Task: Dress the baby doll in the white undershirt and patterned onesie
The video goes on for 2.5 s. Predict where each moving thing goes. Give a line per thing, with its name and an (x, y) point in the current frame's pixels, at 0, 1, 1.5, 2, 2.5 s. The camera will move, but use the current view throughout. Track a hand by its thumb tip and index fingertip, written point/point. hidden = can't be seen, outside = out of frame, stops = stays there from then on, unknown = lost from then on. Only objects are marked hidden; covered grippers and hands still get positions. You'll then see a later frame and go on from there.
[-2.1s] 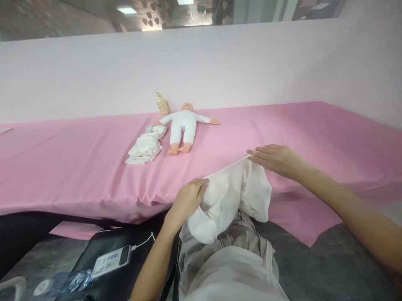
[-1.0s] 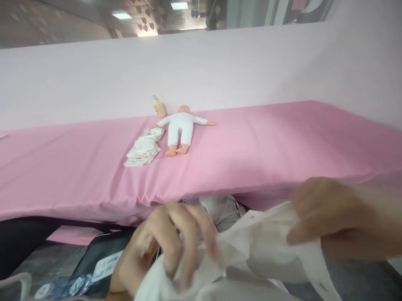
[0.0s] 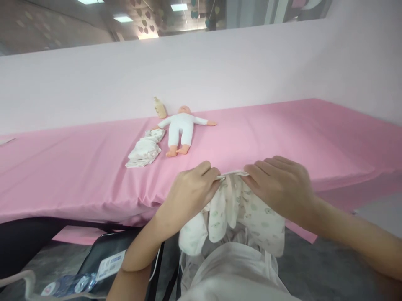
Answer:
white patterned onesie: (232, 209) (227, 206) (212, 196) (227, 188) (231, 199)
left hand: (218, 177)/(215, 179) (226, 190)/(222, 179) (204, 178)/(200, 178) (203, 185)/(197, 189) (204, 193)/(190, 198)
right hand: (249, 170)/(254, 184) (232, 188)/(235, 173) (228, 201)/(233, 206) (247, 165)/(252, 176) (258, 188)/(267, 193)

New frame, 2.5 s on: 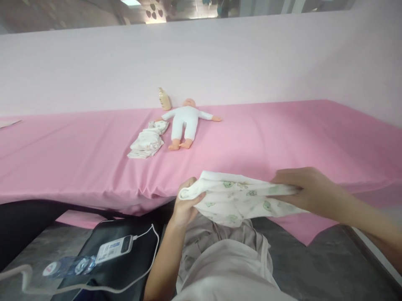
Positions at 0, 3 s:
left hand: (207, 190)/(192, 194) (156, 147)/(149, 134)
right hand: (263, 189)/(272, 195) (215, 224)/(207, 216)

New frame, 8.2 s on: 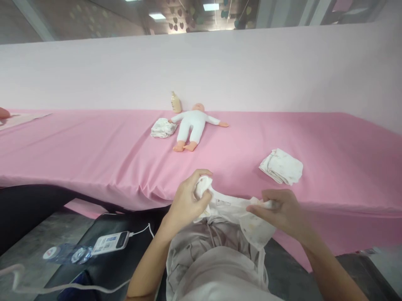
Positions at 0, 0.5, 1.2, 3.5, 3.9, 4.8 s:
white baby undershirt: (234, 211) (229, 210) (216, 224) (221, 112) stops
baby doll: (193, 123) (193, 123) (193, 123) (191, 122) (191, 106) (229, 130)
left hand: (206, 192)/(211, 177) (180, 178)/(189, 171) (161, 190)/(157, 188) (190, 114)/(181, 116) (191, 98)/(178, 92) (230, 131)/(222, 122)
right hand: (247, 203)/(277, 213) (284, 196)/(281, 192) unknown

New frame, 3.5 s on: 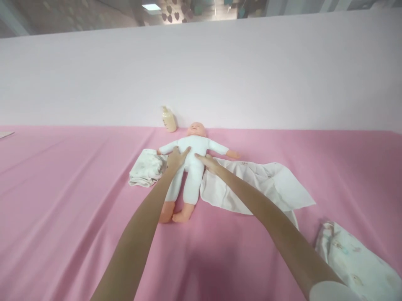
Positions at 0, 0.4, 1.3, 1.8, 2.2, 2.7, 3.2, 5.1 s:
white baby undershirt: (258, 186) (258, 186) (258, 186) (258, 186) (258, 186) (246, 189) (233, 188) (238, 186)
baby doll: (191, 157) (191, 149) (255, 189) (253, 184) (254, 186) (257, 186) (255, 190) (240, 200)
left hand: (190, 147)/(177, 147) (191, 140)/(170, 126) (258, 193)/(240, 169) (215, 161)/(213, 154) (187, 153)/(189, 149) (220, 169)/(216, 154) (204, 161)/(203, 148) unknown
right hand: (197, 152)/(196, 152) (204, 149)/(201, 147) (265, 185)/(266, 186) (221, 173)/(218, 163) (226, 154)/(227, 147) (232, 151)/(232, 138) (223, 165)/(212, 159) (244, 153)/(244, 160)

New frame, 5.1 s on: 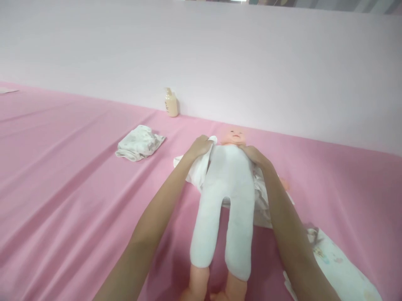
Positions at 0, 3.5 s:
right hand: (239, 145)/(238, 153) (224, 199)/(215, 190)

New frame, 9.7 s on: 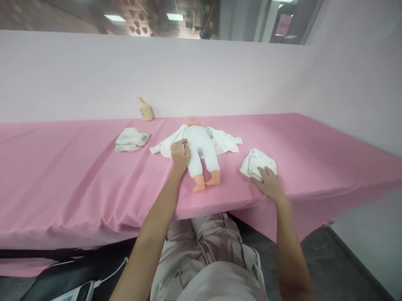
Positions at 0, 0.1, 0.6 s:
white patterned onesie: (258, 165) (258, 164) (236, 191)
left hand: (185, 145)/(188, 142) (190, 147)/(193, 145) (226, 208)/(228, 198)
right hand: (252, 176)/(257, 169) (255, 174)/(257, 170) (246, 212)/(238, 208)

